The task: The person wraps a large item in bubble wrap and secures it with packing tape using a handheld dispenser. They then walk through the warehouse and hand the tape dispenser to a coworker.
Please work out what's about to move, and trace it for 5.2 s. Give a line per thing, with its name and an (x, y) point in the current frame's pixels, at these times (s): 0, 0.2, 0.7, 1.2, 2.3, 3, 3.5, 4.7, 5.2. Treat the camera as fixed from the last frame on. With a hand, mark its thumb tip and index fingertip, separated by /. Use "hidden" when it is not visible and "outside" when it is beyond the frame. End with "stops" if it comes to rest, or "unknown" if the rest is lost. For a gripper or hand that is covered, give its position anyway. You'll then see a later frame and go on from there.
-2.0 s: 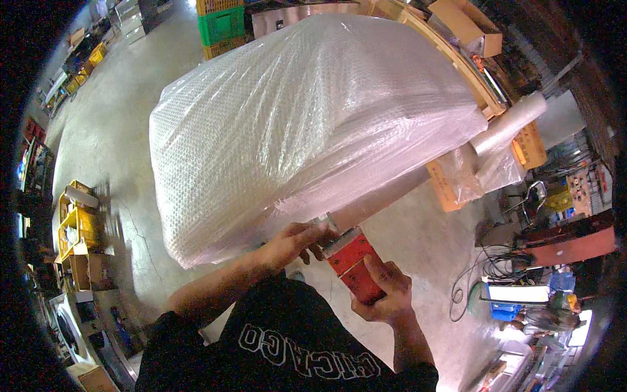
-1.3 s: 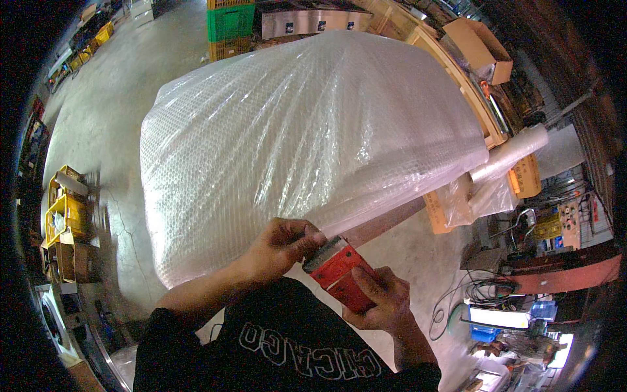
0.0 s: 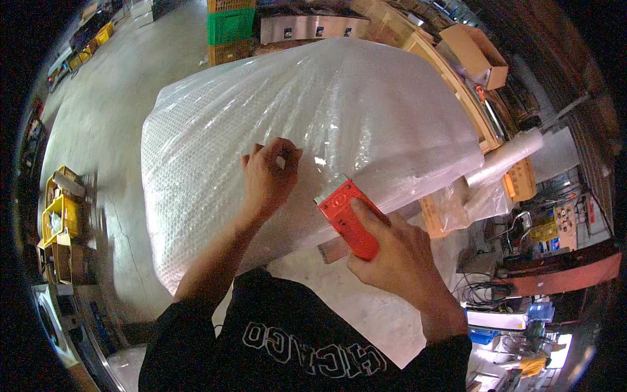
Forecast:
red tape dispenser with clear tape roll: (352, 218) (364, 219) (386, 259) (374, 268) (409, 278) (441, 314) (427, 305) (409, 190) (422, 218)
left hand: (296, 157)/(286, 144) (314, 205)/(310, 148) (331, 237)/(344, 188) (342, 248)/(359, 230) (388, 220)/(383, 229) (453, 292)/(429, 293) (433, 276)/(422, 274) (352, 106)/(345, 102) (372, 151)/(385, 121)
right hand: (359, 263)/(363, 204) (368, 263)/(371, 206) (387, 290)/(393, 248) (377, 295)/(385, 265) (413, 297)/(431, 268) (393, 331)/(433, 306) (400, 316)/(424, 291) (409, 233)/(421, 178) (421, 260)/(431, 208)

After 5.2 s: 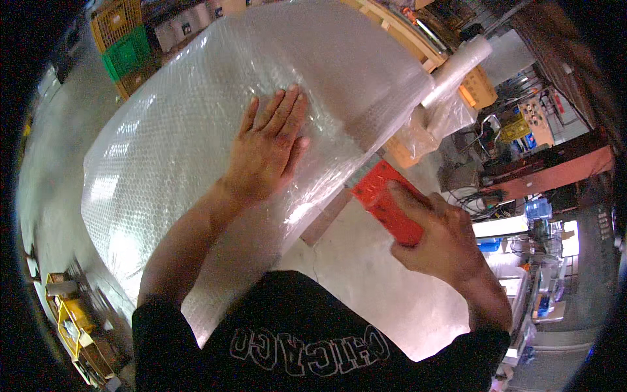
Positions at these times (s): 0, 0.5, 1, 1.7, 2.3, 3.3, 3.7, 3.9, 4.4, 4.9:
red tape dispenser with clear tape roll: (388, 199) (376, 181) (384, 267) (296, 380) outside hidden hidden hidden hidden hidden
left hand: (302, 140)/(305, 99) (343, 202)/(363, 164) (315, 273)/(314, 248) outside outside unknown
right hand: (402, 245)/(395, 185) (395, 231)/(393, 192) (386, 285)/(395, 245) (311, 367)/(277, 385) outside (51, 307)/(59, 310) unknown

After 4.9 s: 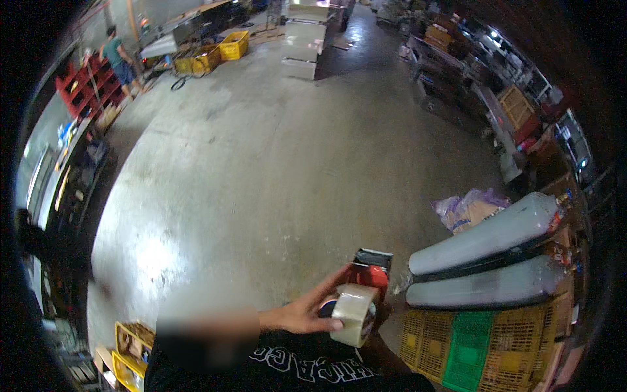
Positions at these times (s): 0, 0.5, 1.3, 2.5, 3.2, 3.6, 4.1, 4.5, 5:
red tape dispenser with clear tape roll: (362, 296) (402, 136) (408, 62) (402, 22) (392, 15) (392, 11) (389, 7) (386, 3) (386, 0)
left hand: (341, 325)/(345, 265) (408, 136)/(397, 112) (406, 54)/(404, 52) (402, 24)/(399, 20) (395, 16)/(390, 14) (393, 11)/(389, 11) (392, 7)/(387, 6) (388, 3)/(384, 2) (387, 1)/outside
right hand: (332, 299)/(321, 292) (387, 143)/(378, 147) (408, 65)/(401, 70) (410, 75)/(411, 80) (407, 41)/(407, 42) (404, 43)/(404, 45) (403, 33)/(404, 34) (395, 29)/(396, 30) (393, 25)/(394, 27)

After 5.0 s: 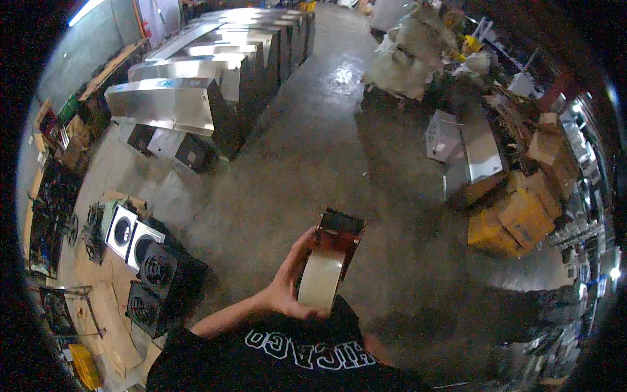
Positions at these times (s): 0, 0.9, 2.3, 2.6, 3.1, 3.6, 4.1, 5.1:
red tape dispenser with clear tape roll: (328, 259) (360, 42) (361, 5) (351, 4) outside outside outside outside
left hand: (323, 318)/(315, 228) (360, 49)/(355, 38) (360, 2)/(357, 3) outside/(346, 1) outside outside outside outside
right hand: (363, 321)/(367, 319) (389, 64)/(386, 66) (363, 7)/(360, 9) (353, 9)/(350, 9) outside outside outside outside

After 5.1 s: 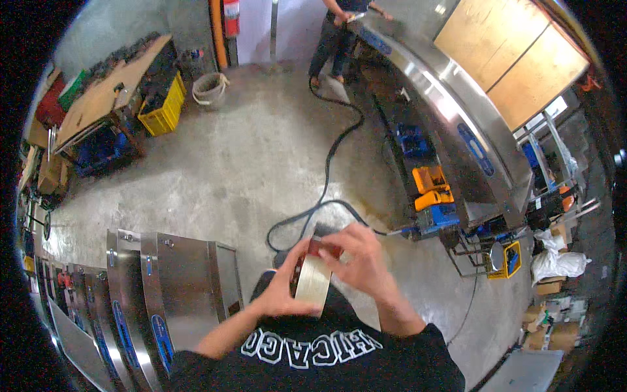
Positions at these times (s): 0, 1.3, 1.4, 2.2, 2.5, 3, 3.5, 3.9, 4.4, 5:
red tape dispenser with clear tape roll: (315, 272) (366, 34) (367, 33) (375, 27) stops
left hand: (320, 310)/(306, 239) (360, 31)/(370, 37) (361, 29)/(372, 36) (368, 21)/(380, 31) (368, 20)/(380, 32) (370, 20)/(379, 31) (372, 19)/(377, 31) (371, 19)/(377, 31) (369, 20)/(376, 33) (366, 20)/(374, 32)
right hand: (326, 252)/(327, 243) (377, 32)/(376, 28) (379, 32)/(377, 27) (388, 27)/(392, 30) (386, 32)/(387, 34) (398, 27)/(396, 29) (384, 28)/(381, 26) stops

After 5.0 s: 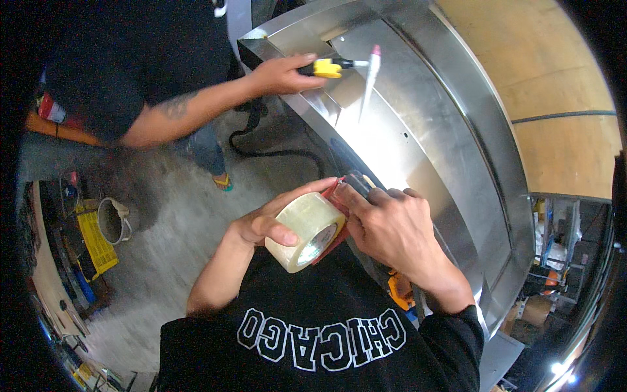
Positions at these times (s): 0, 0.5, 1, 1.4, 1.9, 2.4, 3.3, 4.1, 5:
red tape dispenser with clear tape roll: (315, 225) (305, 215) (307, 215) (311, 214) (311, 216) (312, 214) (329, 212) (326, 220) (349, 226)
left hand: (292, 237)/(334, 182) (280, 221)/(317, 173) (279, 231)/(311, 171) (286, 235)/(309, 170) (287, 239)/(311, 169) (290, 240)/(310, 170) (312, 248)/(320, 167) (306, 266)/(314, 173) (325, 252)/(316, 232)
right hand: (358, 213)/(354, 189) (346, 222)/(365, 185) (306, 213)/(306, 194) (310, 213)/(307, 191) (311, 214)/(308, 193) (313, 213)/(309, 188) (346, 201)/(329, 169) (365, 206)/(321, 172) (368, 247)/(357, 195)

